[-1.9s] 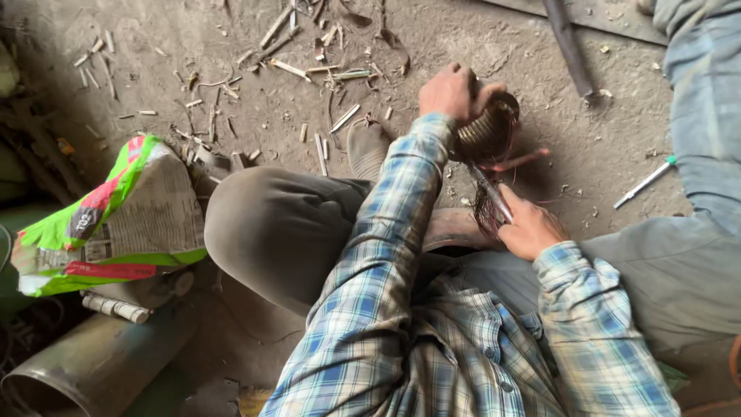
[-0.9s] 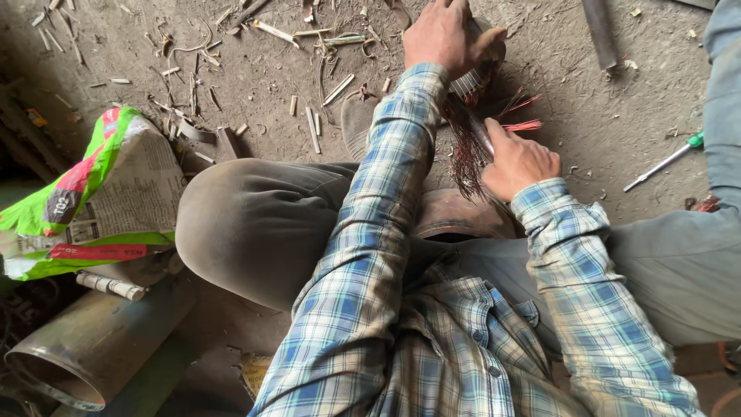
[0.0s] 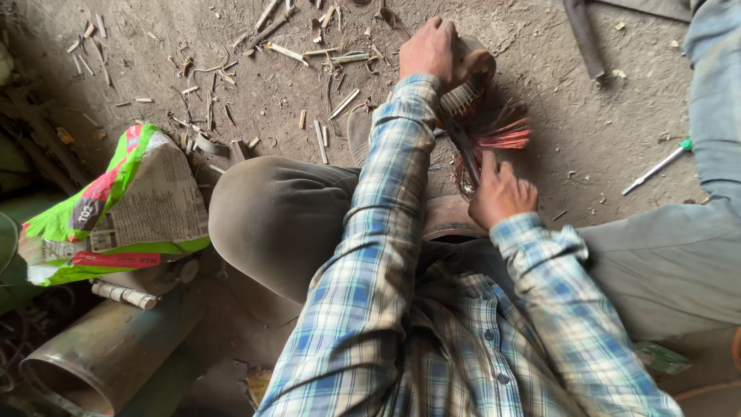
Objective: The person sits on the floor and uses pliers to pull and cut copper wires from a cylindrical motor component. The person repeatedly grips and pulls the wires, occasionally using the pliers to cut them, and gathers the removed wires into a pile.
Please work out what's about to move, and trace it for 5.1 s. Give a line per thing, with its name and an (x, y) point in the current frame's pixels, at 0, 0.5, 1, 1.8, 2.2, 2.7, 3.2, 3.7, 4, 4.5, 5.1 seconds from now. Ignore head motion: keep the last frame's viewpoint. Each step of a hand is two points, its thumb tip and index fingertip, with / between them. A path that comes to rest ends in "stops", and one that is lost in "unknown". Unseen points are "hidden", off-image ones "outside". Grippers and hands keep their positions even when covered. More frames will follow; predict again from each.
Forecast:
cylindrical motor stator with copper wires: (467, 76) (495, 94) (498, 89) (497, 92) (496, 91) (481, 93) (491, 96) (501, 88) (499, 88) (501, 90) (503, 84)
red-handled pliers: (463, 148) (500, 167) (499, 147) (500, 153) (494, 151) (507, 199) (630, 142) hidden hidden hidden hidden
left hand: (485, 53)/(448, 35) (515, 67)/(478, 48) (519, 64)/(483, 38) (515, 64)/(477, 48) (515, 65)/(476, 49) (495, 54)/(459, 47) (505, 79)/(484, 51) (513, 82)/(491, 53) (515, 80)/(490, 54) (515, 75)/(488, 49) (521, 74)/(496, 54)
right hand: (486, 186)/(490, 155) (515, 208)/(515, 158) (529, 183)/(520, 131) (523, 183)/(515, 135) (518, 181)/(511, 140) (531, 233)/(524, 192) (624, 187)/(622, 151) (493, 134)/(504, 127) (501, 139)/(503, 134) (512, 200)/(501, 181) (498, 127)/(512, 126)

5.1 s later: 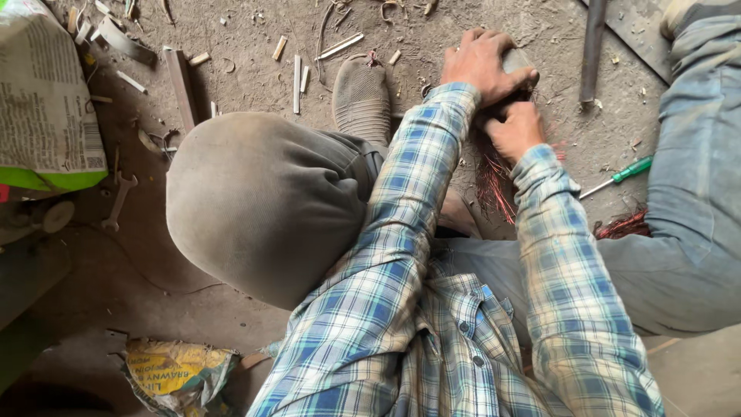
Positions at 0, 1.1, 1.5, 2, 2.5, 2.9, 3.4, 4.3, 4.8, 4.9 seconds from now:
left hand: (534, 75)/(509, 44) (527, 76)/(504, 44) (528, 78)/(505, 44) (524, 80)/(505, 47) (525, 79)/(505, 43) (523, 77)/(505, 42) (516, 79)/(500, 42) (517, 81)/(501, 44) (523, 79)/(506, 42) (523, 78)/(505, 43)
right hand: (486, 121)/(496, 123) (515, 139)/(507, 133) (486, 125)/(492, 129) (479, 122)/(492, 130) (485, 131)/(482, 129) (532, 144)/(524, 147) (506, 115)/(506, 120) (484, 143)/(478, 139) (496, 152)/(491, 138) (507, 152)/(494, 144)

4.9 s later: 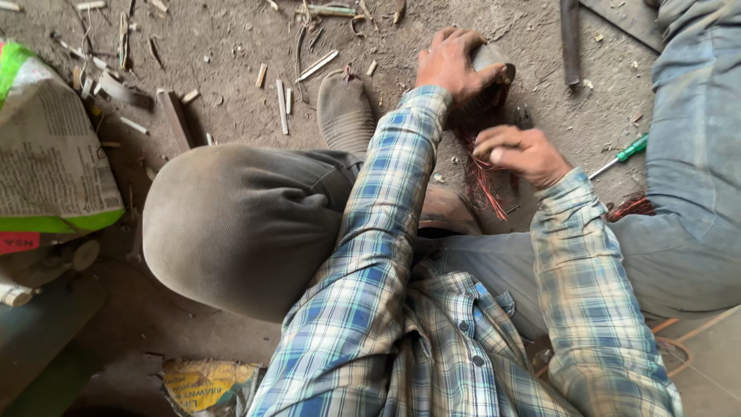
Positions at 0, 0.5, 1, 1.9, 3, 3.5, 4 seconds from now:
cylindrical motor stator with copper wires: (485, 79) (485, 77) (485, 80) (474, 73) (466, 45) stops
left hand: (501, 70)/(480, 37) (501, 73)/(482, 41) (499, 74)/(483, 40) (456, 70)/(422, 22) (409, 32)/(392, 21) (430, 169)/(433, 158) (391, 42)/(401, 14)
right hand: (491, 145)/(479, 138) (466, 115)/(459, 113) (482, 131)/(479, 137) (621, 139)/(636, 107) (542, 73)/(544, 46) outside outside

